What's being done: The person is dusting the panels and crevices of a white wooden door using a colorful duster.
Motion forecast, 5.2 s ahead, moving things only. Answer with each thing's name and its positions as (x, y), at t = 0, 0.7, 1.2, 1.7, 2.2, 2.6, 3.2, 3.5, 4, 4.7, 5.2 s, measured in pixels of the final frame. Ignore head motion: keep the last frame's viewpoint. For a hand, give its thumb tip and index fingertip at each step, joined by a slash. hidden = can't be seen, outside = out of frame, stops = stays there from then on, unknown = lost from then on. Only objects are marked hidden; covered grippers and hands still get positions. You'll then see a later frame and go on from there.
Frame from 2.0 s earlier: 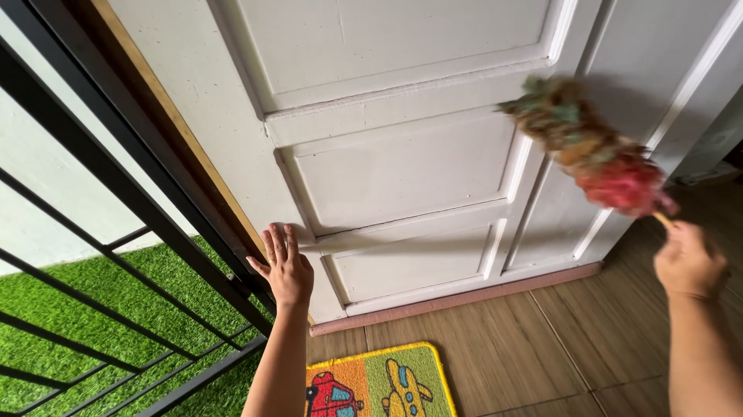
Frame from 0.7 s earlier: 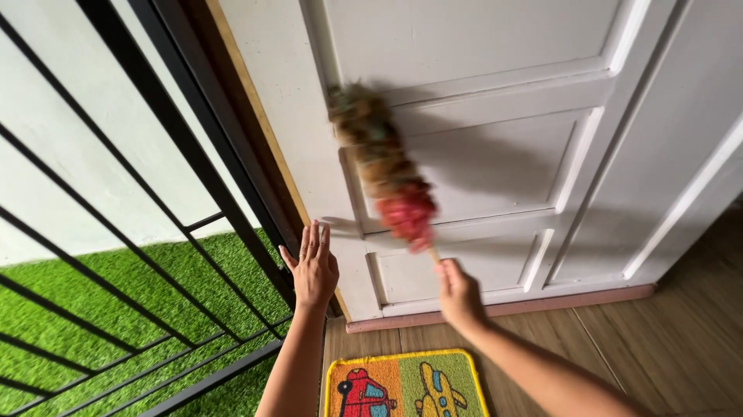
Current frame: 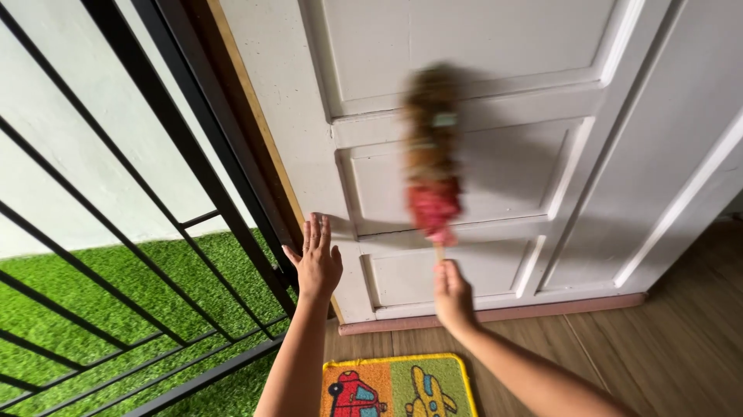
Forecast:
colorful feather duster: (432, 164) (346, 77) (559, 27) (588, 119) (560, 203) (439, 203) (393, 211) (538, 187) (550, 220) (535, 201) (379, 213)
right hand: (442, 267)/(438, 271) (376, 195)/(373, 202) (540, 143)/(532, 149) (556, 220)/(552, 218) (531, 282)/(527, 284) (416, 281)/(414, 282) (434, 282)/(428, 284) (526, 266)/(526, 258) (521, 293)/(523, 293) (481, 276)/(480, 277) (401, 288)/(401, 283)

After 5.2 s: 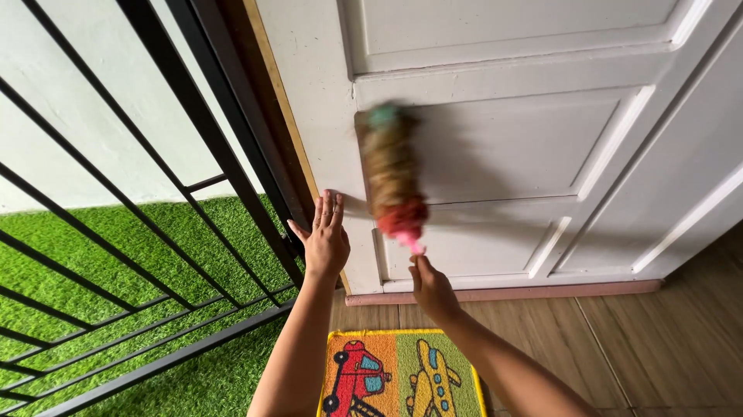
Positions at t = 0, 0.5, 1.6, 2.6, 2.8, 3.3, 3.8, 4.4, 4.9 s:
colorful feather duster: (395, 185) (431, 221) (650, 182) (429, 251) (426, 240) (478, 236) (613, 263) (432, 249) (432, 266)
right hand: (414, 265)/(413, 259) (514, 246)/(506, 240) (727, 244)/(726, 241) (517, 236)/(513, 237) (520, 242)/(498, 232) (572, 247)/(563, 245) (716, 300)/(695, 289) (520, 260)/(507, 252) (511, 276)/(499, 266)

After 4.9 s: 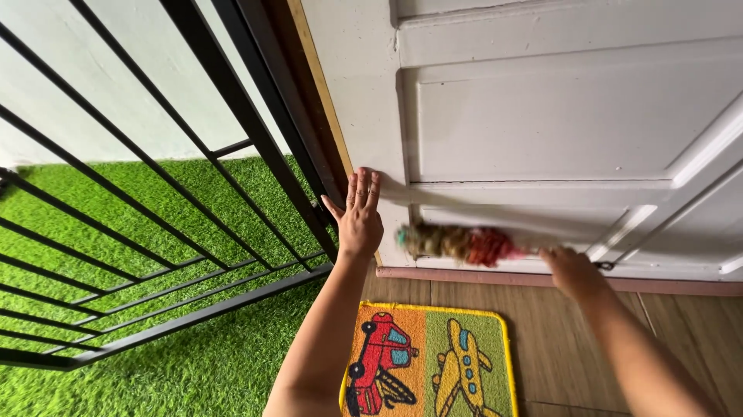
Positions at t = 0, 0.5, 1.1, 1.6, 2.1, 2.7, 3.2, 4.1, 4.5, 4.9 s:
colorful feather duster: (467, 244) (466, 264) (560, 266) (651, 237) (631, 218) (607, 195) (485, 194) (480, 170) (481, 202) (476, 199)
left hand: (363, 208)/(376, 173) (364, 208)/(376, 172) (387, 211)/(396, 175) (393, 210)/(401, 178) (390, 211)/(405, 179) (393, 208)/(397, 176) (396, 216)/(387, 177) (409, 237)/(389, 185) stops
right hand: (558, 261)/(545, 249) (547, 273)/(543, 266) (642, 271)/(644, 275) outside unknown

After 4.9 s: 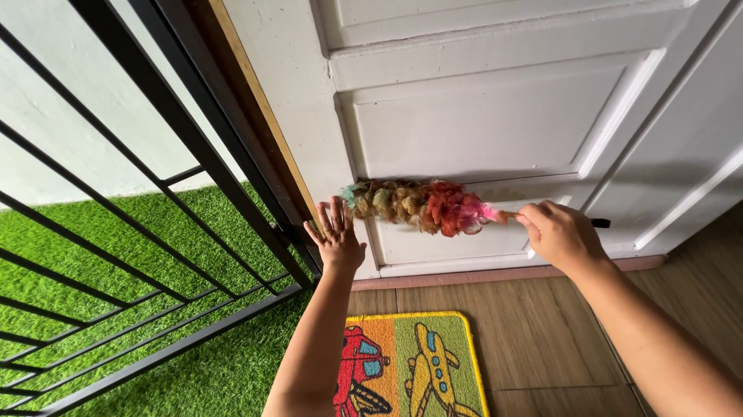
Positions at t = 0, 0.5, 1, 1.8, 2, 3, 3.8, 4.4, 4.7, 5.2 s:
colorful feather duster: (421, 206) (446, 204) (494, 201) (499, 202) (496, 202) (505, 201) (658, 156) (664, 133) (568, 142) (529, 151)
left hand: (366, 246)/(345, 202) (370, 219)/(346, 185) (367, 220)/(348, 185) (375, 230)/(363, 193) (375, 230)/(367, 195) (381, 231)/(375, 197) (378, 227)/(372, 195) (377, 225)/(368, 192) (355, 217)/(338, 182) (350, 218)/(339, 184)
right hand: (521, 217)/(526, 216) (552, 216)/(550, 222) (594, 221)/(594, 222) (604, 226)/(599, 226) (596, 220)/(600, 224) (598, 227)/(607, 233) (733, 237)/(740, 245) (670, 226)/(667, 229) (529, 228)/(528, 224) (516, 234)/(515, 225)

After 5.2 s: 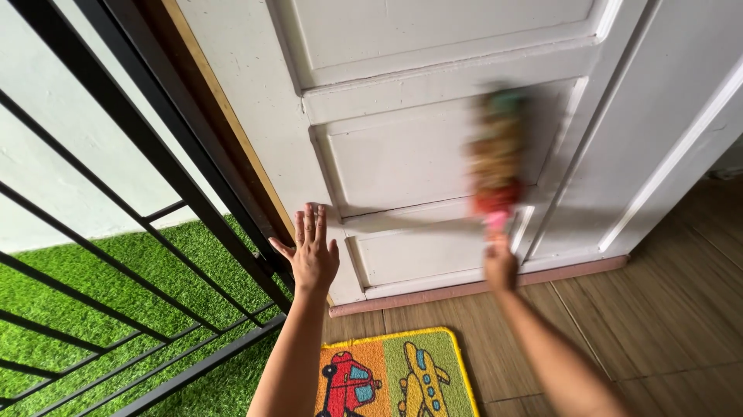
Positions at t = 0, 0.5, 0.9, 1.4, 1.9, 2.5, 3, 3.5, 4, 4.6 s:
colorful feather duster: (496, 166) (447, 168) (342, 193) (557, 153) (543, 179) (562, 186) (681, 89) (673, 95) (625, 95) (589, 82)
left hand: (333, 239)/(321, 207) (333, 239)/(319, 207) (328, 239)/(321, 207) (345, 236)/(333, 207) (353, 241)/(343, 208) (352, 242)/(343, 209) (452, 182)/(467, 151) (530, 132)/(551, 92) (520, 130)/(531, 101) (364, 212)/(329, 179)
right hand: (492, 244)/(491, 236) (431, 249)/(427, 248) (383, 271)/(380, 271) (515, 239)/(514, 232) (510, 257)/(512, 252) (527, 253)/(529, 249) (580, 170)/(575, 165) (569, 179)/(562, 173) (564, 185)/(557, 181) (544, 185)/(550, 169)

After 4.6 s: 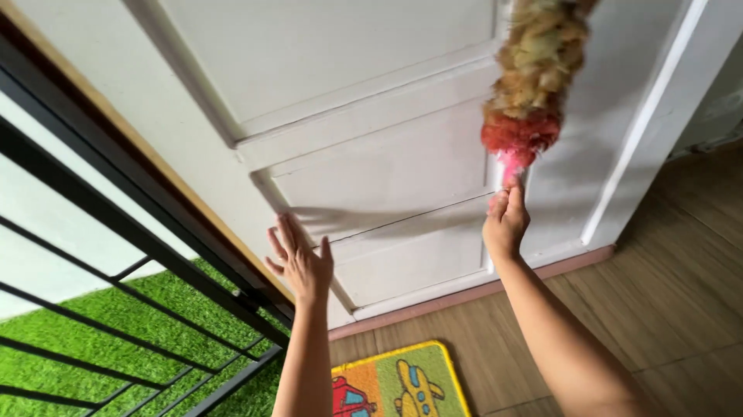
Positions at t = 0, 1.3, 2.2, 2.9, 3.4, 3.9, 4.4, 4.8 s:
colorful feather duster: (531, 90) (462, 137) (357, 165) (407, 154) (371, 169) (480, 135) (321, 180) (497, 122)
left hand: (331, 237)/(291, 210) (308, 252)/(289, 221) stops
right hand: (503, 193)/(508, 177) (457, 225)/(456, 226) (378, 253)/(378, 252) (402, 246)/(401, 247) (406, 248)/(406, 247) (431, 236)/(429, 235) (372, 268)/(368, 263) (470, 228)/(466, 223)

